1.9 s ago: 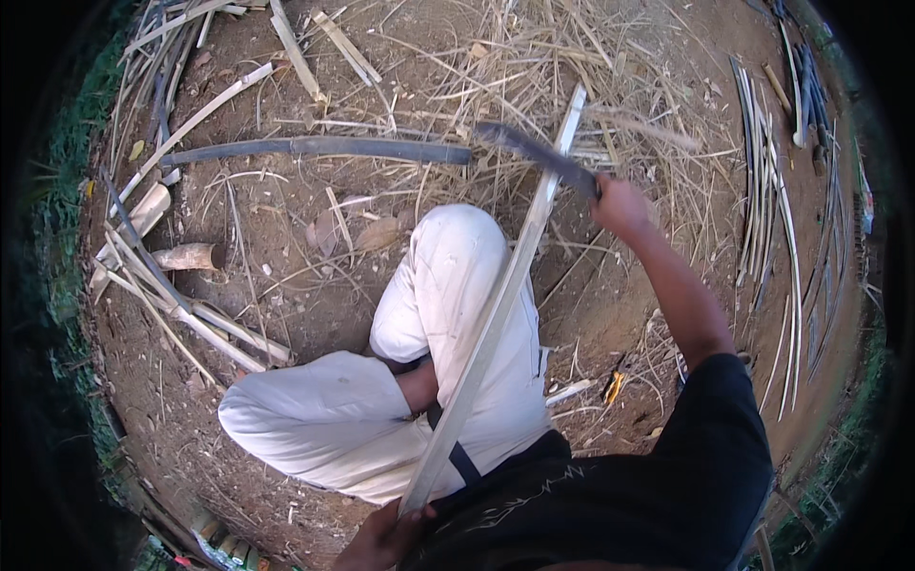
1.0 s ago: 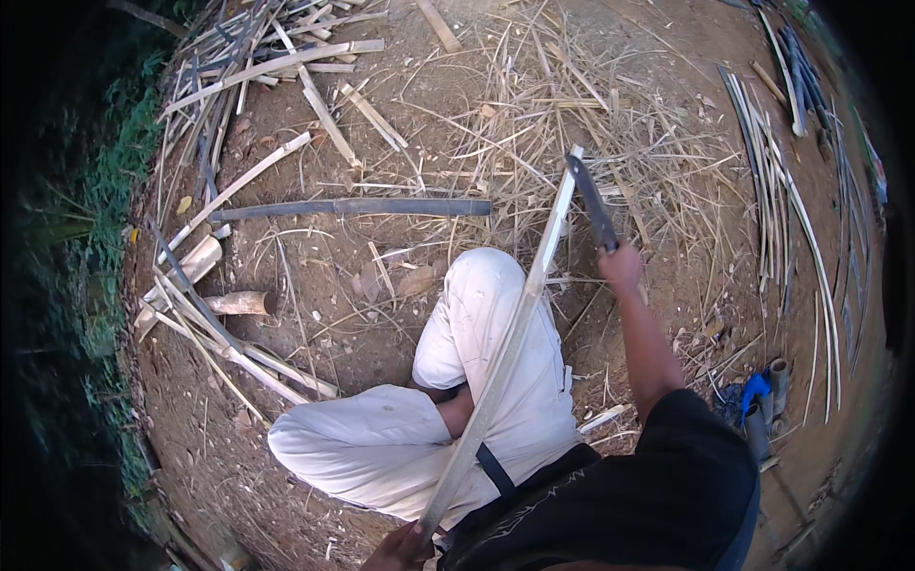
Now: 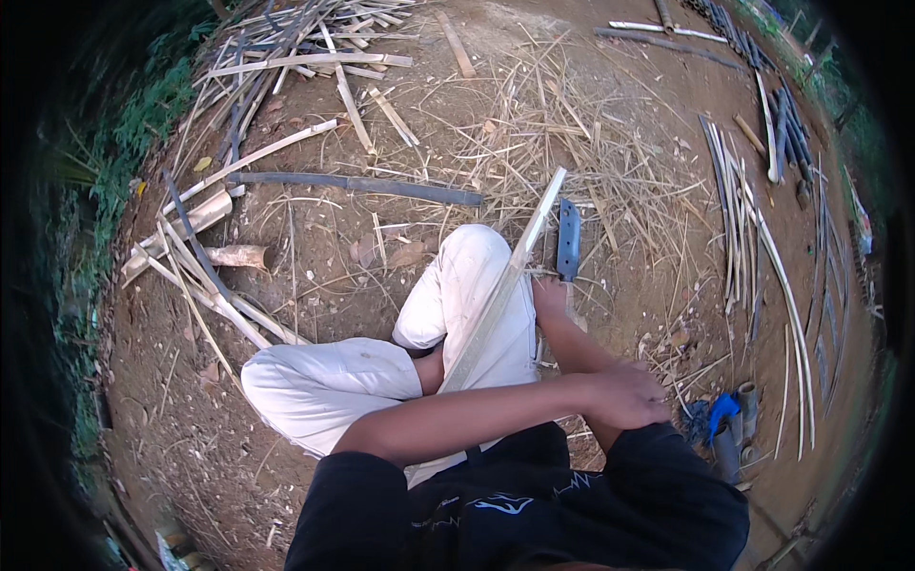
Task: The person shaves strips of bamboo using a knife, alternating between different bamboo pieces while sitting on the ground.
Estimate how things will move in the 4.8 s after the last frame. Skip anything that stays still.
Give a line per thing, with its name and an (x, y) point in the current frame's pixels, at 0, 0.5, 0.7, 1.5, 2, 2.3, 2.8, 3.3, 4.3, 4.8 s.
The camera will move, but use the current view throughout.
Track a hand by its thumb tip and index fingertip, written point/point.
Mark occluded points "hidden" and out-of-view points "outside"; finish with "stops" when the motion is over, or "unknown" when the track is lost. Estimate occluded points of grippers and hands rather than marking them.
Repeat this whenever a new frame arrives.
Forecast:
broad knife with holes in the blade: (568, 250) (565, 251) (563, 251) (556, 202) (415, 261) (422, 325) (426, 356) (424, 356) (447, 321) (445, 359)
bamboo strip with dark skin and pale inner face: (483, 328) (468, 341) (461, 296) (156, 120) (368, 226) (432, 295) (440, 308) (444, 318) (453, 333) (447, 334)
left hand: (655, 411)/(640, 406) (508, 314)/(481, 306) (485, 298)/(464, 297) (154, 172)/(213, 155) (321, 286)/(365, 308) (408, 351)/(426, 383) (425, 363)/(445, 384) (433, 377)/(444, 389) (440, 411)/(435, 411) (441, 400)/(429, 395)
right hand: (539, 293)/(538, 287) (558, 282)/(567, 286) (551, 305)/(572, 298) (547, 257)/(549, 254) (456, 310)/(466, 290) (495, 338)/(498, 317) (501, 341)/(503, 321) (504, 347)/(500, 325) (511, 330)/(511, 314) (514, 339)/(506, 324)

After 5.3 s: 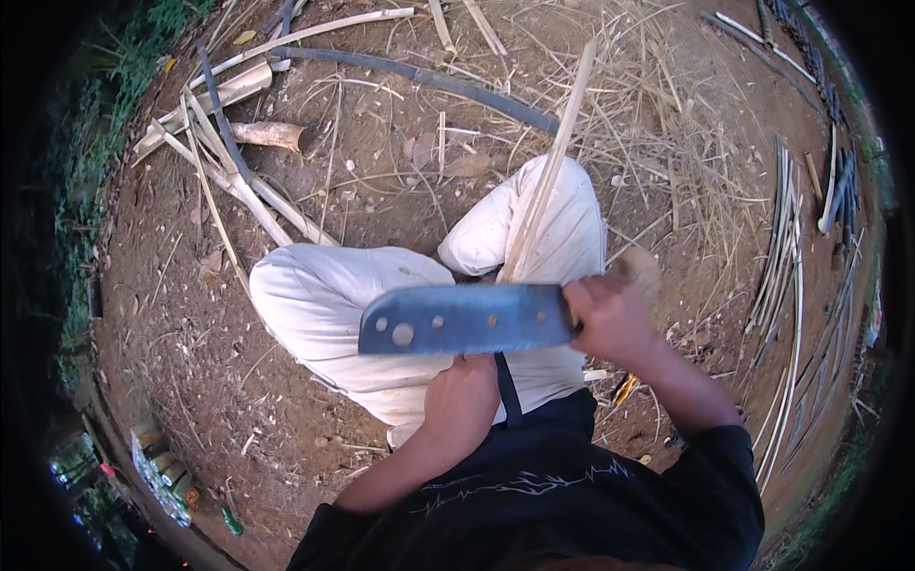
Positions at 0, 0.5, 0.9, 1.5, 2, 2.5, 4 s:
broad knife with holes in the blade: (493, 318) (551, 204) (515, 334) (552, 285) (596, 228) (630, 185) (539, 317)
bamboo strip with dark skin and pale inner face: (508, 278) (509, 302) (534, 311) (528, 318) (515, 329) (506, 328) (537, 290)
left hand: (491, 357)/(476, 346) (493, 369)/(480, 364) (512, 375)/(500, 367) (500, 382)/(486, 383) (485, 385)/(475, 390) (475, 381)/(463, 387) (524, 346)/(496, 328)
right hand: (584, 302)/(587, 288) (600, 261)/(611, 246) (588, 353)/(589, 332) (599, 310)/(612, 303) (618, 284)/(633, 275) (645, 232)/(654, 232) (597, 339)/(604, 324)

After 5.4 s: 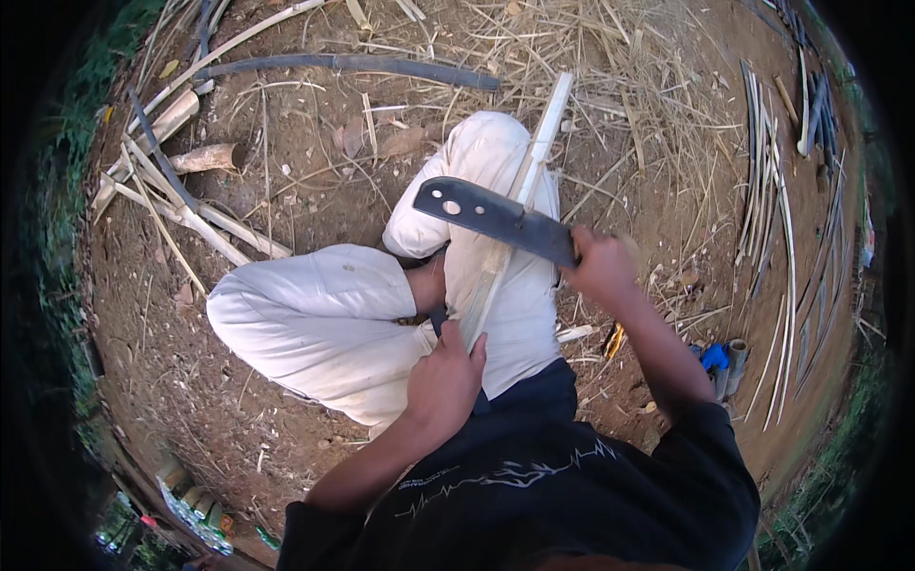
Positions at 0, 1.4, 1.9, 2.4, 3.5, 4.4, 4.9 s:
broad knife with holes in the blade: (518, 227) (578, 141) (570, 132) (602, 168) (566, 219) (566, 219) hidden
bamboo strip with dark skin and pale inner face: (495, 266) (462, 297) (453, 294) (443, 289) hidden hidden (171, 182)
left hand: (485, 343)/(456, 337) (440, 368)/(417, 354) (431, 370)/(406, 357) (424, 362)/(403, 352) unknown
right hand: (569, 262)/(578, 245) (601, 184)/(613, 179) (594, 180)/(608, 171) (601, 205)/(609, 214) (286, 306)/(279, 335) (354, 211)/(328, 245) (504, 193)/(522, 157)

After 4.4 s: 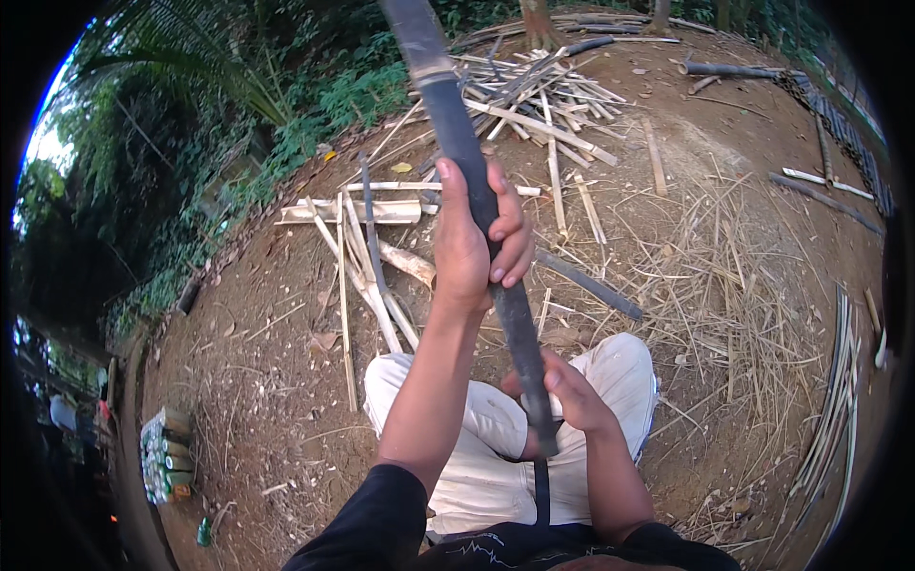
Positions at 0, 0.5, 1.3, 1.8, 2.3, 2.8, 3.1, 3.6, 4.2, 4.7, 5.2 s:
broad knife with holes in the blade: (653, 404) hidden hidden (648, 429) (679, 441) (575, 453) (563, 455) (564, 451) (599, 420) (616, 401) (593, 425)
bamboo strip with dark skin and pale inner face: (446, 107) (426, 268) (543, 446) (577, 418) (583, 421) (597, 422) (601, 419) (604, 418) (604, 426) (600, 422) (582, 434)
left hand: (433, 163)/(503, 183) (389, 295)/(345, 268) (503, 461)/(491, 505) (548, 430)/(553, 463) (548, 434)/(568, 461) (570, 470)/(575, 474) (578, 482)/(585, 465) (575, 468)/(581, 458) (579, 465)/(581, 467) (568, 469)/(572, 471) (533, 488)/(533, 496)
right hand: (554, 358)/(521, 371) (629, 385)/(646, 366) (675, 425)/(680, 425) (633, 451)/(653, 442) (668, 457)/(692, 437) (607, 503)/(599, 458) (604, 495)/(590, 453) (615, 481)/(592, 443) (634, 463)/(620, 420) (644, 443)/(631, 403) (635, 453)/(618, 417)

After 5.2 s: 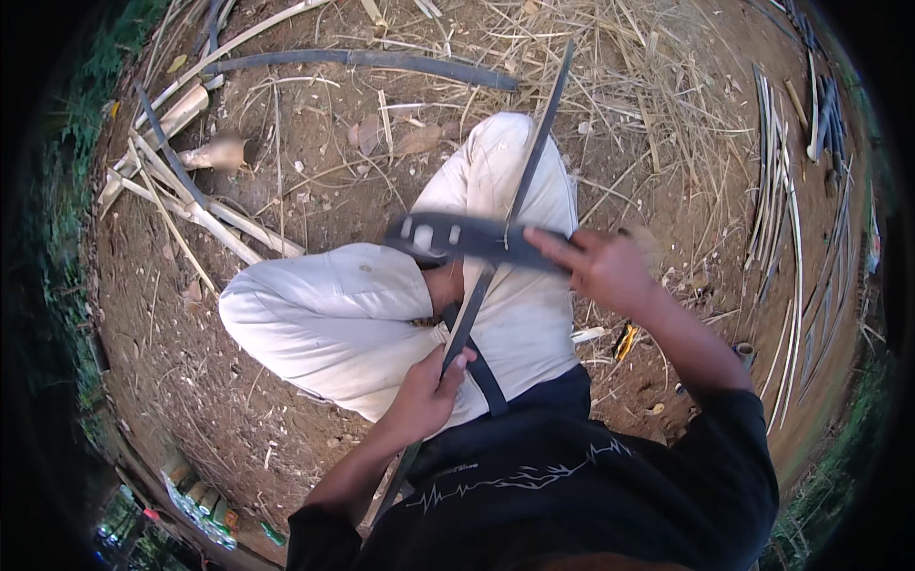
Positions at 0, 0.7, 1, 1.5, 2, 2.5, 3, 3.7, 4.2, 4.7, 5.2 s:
broad knife with holes in the blade: (503, 244) (545, 146) (580, 94) (639, 122) (481, 326) (550, 189) (555, 168) (598, 120) (589, 116) (596, 158) (577, 187)
bamboo strip with dark skin and pale inner face: (493, 264) (461, 300) (450, 304) (459, 295) (478, 277) (478, 300) (470, 315) (458, 328) (450, 336) (455, 309) (469, 266)
left hand: (465, 360)/(470, 364) (424, 393)/(427, 397) (421, 391)/(426, 397) (418, 370)/(438, 376) (445, 340)/(456, 367) (440, 364)/(449, 395) (431, 378)/(439, 411) (417, 391)/(423, 425) (415, 400)/(423, 428) (431, 381)/(420, 414) (434, 316)/(455, 356)
right hand: (572, 267)/(533, 231) (595, 190)/(574, 148) (611, 141)/(596, 104) (632, 139)/(635, 116) (545, 342)/(517, 312) (582, 255)/(572, 203) (590, 230)/(583, 182) (611, 175)/(608, 134) (607, 166)/(601, 130) (597, 200)/(609, 174) (572, 234)/(598, 211)

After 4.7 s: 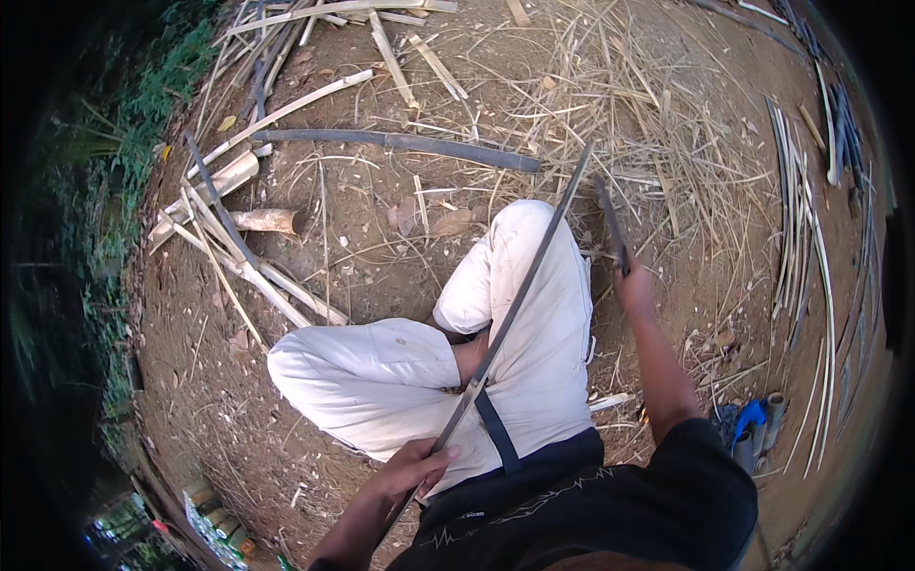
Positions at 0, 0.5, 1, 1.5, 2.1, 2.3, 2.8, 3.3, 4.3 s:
broad knife with holes in the blade: (615, 231) (598, 261) (604, 256) (569, 282) stops
bamboo strip with dark skin and pale inner face: (476, 383) (488, 346) (519, 298) (359, 201) (286, 239) (286, 235) (288, 194) (289, 196) (320, 337)
left hand: (451, 442)/(441, 470) (457, 388)/(474, 422) (493, 325)/(512, 361) (337, 133)/(382, 144) (266, 207)/(302, 202) (281, 215)/(306, 222) (309, 224)/(340, 209) (285, 236)/(342, 208) (103, 295)/(104, 279)
right hand: (618, 272)/(629, 245) (596, 305)/(620, 281) (604, 293)/(615, 272) (457, 386)/(433, 371) (440, 392)/(423, 394) (449, 374)/(437, 360) (464, 368)/(457, 379) (490, 368)/(504, 371) (612, 368)/(618, 371)

